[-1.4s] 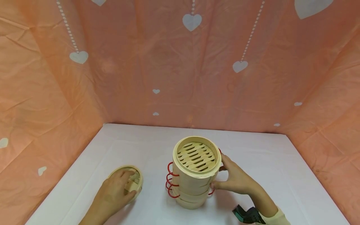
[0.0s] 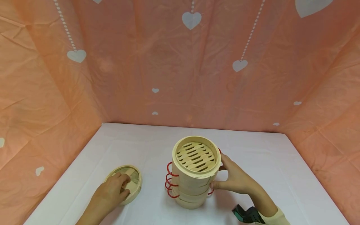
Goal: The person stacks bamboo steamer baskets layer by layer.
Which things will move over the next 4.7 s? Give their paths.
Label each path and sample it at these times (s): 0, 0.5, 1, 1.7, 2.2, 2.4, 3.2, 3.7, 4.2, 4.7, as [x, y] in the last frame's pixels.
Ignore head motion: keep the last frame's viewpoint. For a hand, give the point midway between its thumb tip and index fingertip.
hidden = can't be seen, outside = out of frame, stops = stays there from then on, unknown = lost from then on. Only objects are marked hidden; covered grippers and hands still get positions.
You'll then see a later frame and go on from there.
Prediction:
round bamboo steamer lid: [123, 184] [123, 184] [122, 184] [122, 183] [128, 171] [128, 166] [132, 159] [137, 155] [140, 150] [147, 141]
left hand: [127, 189] [129, 191] [131, 196] [127, 196] [130, 185] [130, 181] [134, 175] [137, 171] [140, 166] [145, 159]

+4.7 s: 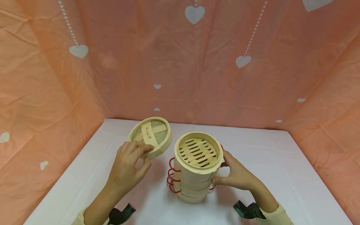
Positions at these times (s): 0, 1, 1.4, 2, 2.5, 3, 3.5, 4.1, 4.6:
round bamboo steamer lid: [150, 137] [169, 130] [178, 133] [188, 138] [196, 141] [199, 145] stops
left hand: [147, 155] [167, 148] [175, 152] [183, 157] [190, 160] [192, 164] stops

